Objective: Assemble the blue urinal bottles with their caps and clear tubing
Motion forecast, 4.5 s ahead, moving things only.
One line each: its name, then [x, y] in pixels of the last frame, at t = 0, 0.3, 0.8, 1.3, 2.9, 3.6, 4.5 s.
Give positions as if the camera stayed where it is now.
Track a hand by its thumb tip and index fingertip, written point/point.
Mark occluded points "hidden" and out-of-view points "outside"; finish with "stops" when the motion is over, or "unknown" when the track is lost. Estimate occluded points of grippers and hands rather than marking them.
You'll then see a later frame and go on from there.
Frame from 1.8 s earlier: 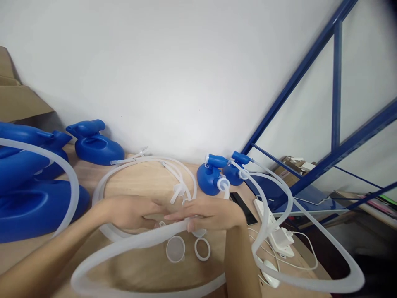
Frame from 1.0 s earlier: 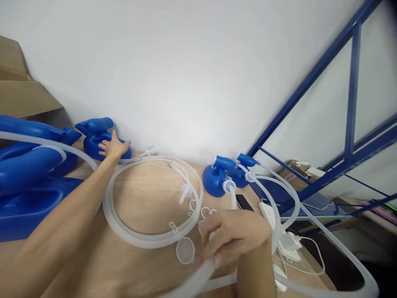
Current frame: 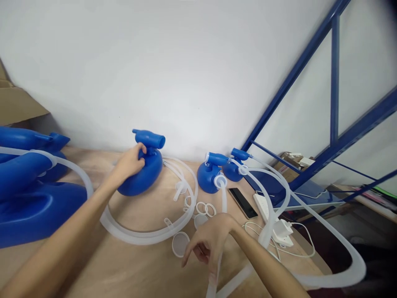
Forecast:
blue urinal bottle with funnel: [143, 171] [144, 182] [142, 199] [140, 200] [146, 202] [137, 209] [132, 203]
clear corrugated tube with cap: [213, 281] [222, 282] stops
white plastic ring: [201, 208] [201, 208] [197, 201] [200, 194] [175, 169] [179, 182] [174, 162]
white plastic ring: [210, 210] [210, 210] [210, 210] [210, 210] [210, 210] [210, 210] [204, 205]
left hand: [140, 158]/[145, 151] [146, 173]/[152, 167] [150, 185]/[146, 180] [158, 171]/[156, 157] [162, 175]/[158, 161] [150, 185]/[166, 166] [157, 180]/[164, 157]
right hand: [215, 287]/[186, 271] [195, 214]/[196, 222] [194, 205]/[189, 195] [199, 195]/[197, 182] [153, 199]/[173, 162] [204, 215]/[202, 204] [207, 217]/[201, 211]

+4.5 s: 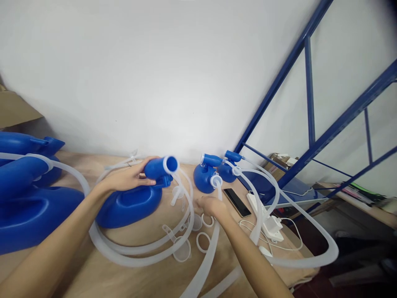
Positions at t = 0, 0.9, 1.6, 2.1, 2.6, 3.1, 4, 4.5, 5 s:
blue urinal bottle with funnel: [133, 202] [137, 197] [138, 196] [139, 197] [139, 198] [139, 197] [142, 194] [142, 194] [138, 193]
white plastic ring: [171, 164] [155, 142] [158, 145] [160, 146] [160, 145] [163, 145] hidden hidden hidden
white plastic ring: [200, 204] [182, 178] [174, 179] [173, 180] hidden hidden hidden hidden [175, 182]
left hand: [155, 181]/[161, 160] [152, 164]/[144, 150] [154, 167]/[148, 153] [155, 167]/[149, 154] [156, 167]/[148, 154] [159, 167]/[152, 154] [152, 165]/[139, 150] [141, 174]/[143, 158] [138, 183]/[136, 151]
right hand: [203, 217]/[197, 211] [182, 180]/[177, 179] [173, 179]/[169, 173] [170, 177]/[164, 173] [167, 166]/[160, 173] [165, 171]/[162, 162] [169, 172]/[165, 180] [173, 179]/[167, 178] [178, 171]/[174, 168]

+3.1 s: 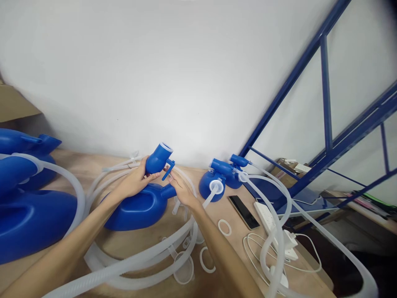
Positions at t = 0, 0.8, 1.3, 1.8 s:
left hand: [161, 172]/[154, 156] [153, 168]/[140, 152] [141, 178]/[144, 161] [137, 189]/[137, 152]
right hand: [168, 176]/[165, 166] [172, 177]/[167, 185] [176, 184]/[169, 183] [181, 176]/[177, 172]

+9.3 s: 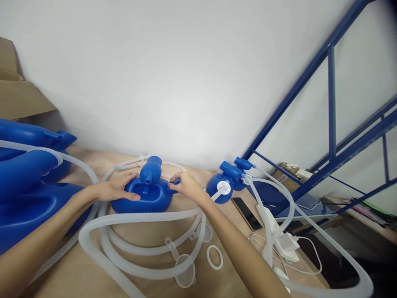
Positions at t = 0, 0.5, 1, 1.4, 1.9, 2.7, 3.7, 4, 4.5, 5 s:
blue urinal bottle with funnel: [146, 194] [145, 192] [149, 191] [151, 195] [151, 195] [151, 195] [158, 197] [160, 195] [153, 197] [153, 202]
clear corrugated tube with cap: [152, 274] [153, 275] [154, 276] [154, 278] [158, 282] [163, 252] [175, 248] [142, 270] [175, 276] [176, 275]
white plastic ring: hidden [182, 184] [185, 182] [189, 180] [189, 180] [189, 180] [191, 176] [191, 173] hidden hidden
left hand: [140, 196]/[142, 176] [140, 195]/[144, 175] [145, 197]/[148, 176] [138, 173]/[135, 176] [140, 171]/[134, 173] [137, 169]/[132, 167] [174, 183]/[165, 162] [175, 179]/[172, 164] [157, 183]/[164, 162] [161, 190]/[164, 167]
right hand: [169, 186]/[168, 185] [204, 187]/[201, 174] [209, 180]/[203, 177] [206, 176]/[204, 173] [206, 176]/[205, 173] [202, 193]/[205, 189] [214, 177]/[212, 169] [208, 196]/[199, 183] [199, 177]/[191, 172] [197, 181]/[191, 178]

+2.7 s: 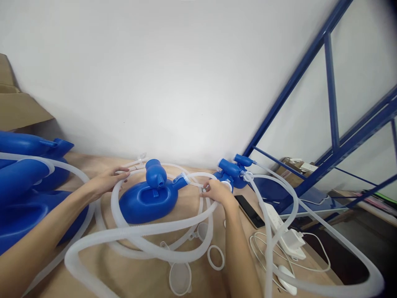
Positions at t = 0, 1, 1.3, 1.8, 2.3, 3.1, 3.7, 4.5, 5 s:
blue urinal bottle with funnel: [150, 199] [156, 199] [158, 197] [151, 199] [151, 204] [156, 209] [157, 214] stops
clear corrugated tube with cap: [163, 254] [173, 250] [139, 273] [171, 279] [173, 278] [172, 275] [157, 276] [147, 274] [141, 271]
left hand: [133, 172]/[129, 171] [170, 184]/[161, 164] [171, 180]/[168, 164] [153, 184]/[160, 164] [157, 192]/[160, 168] [163, 197]/[163, 179] [162, 197]/[166, 179] [164, 197]/[164, 181] [163, 197]/[162, 180]
right hand: [201, 192]/[204, 188] [211, 176]/[210, 168] [205, 196]/[196, 183] [195, 176]/[187, 172] [193, 180]/[188, 178] [188, 174]/[190, 186] [182, 173]/[185, 187] [182, 183]/[182, 189] [184, 189]/[180, 174]

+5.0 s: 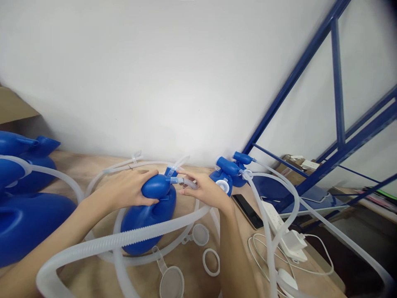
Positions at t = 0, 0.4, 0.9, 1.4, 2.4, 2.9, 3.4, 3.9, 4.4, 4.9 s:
blue urinal bottle with funnel: [150, 215] [149, 215] [149, 215] [149, 216] [149, 217] [149, 216] [148, 215] [153, 206] stops
clear corrugated tube with cap: [126, 282] [122, 281] [123, 284] [123, 283] [121, 283] [117, 282] [117, 285] [122, 284] stops
right hand: [176, 189]/[172, 174] [174, 188]/[172, 176] [176, 187]/[170, 175] [170, 186]/[168, 175] [168, 183]/[172, 178] [166, 182]/[166, 173] [163, 186]/[164, 177] [172, 188]/[175, 182] [172, 187]/[175, 183] [172, 190]/[177, 185]

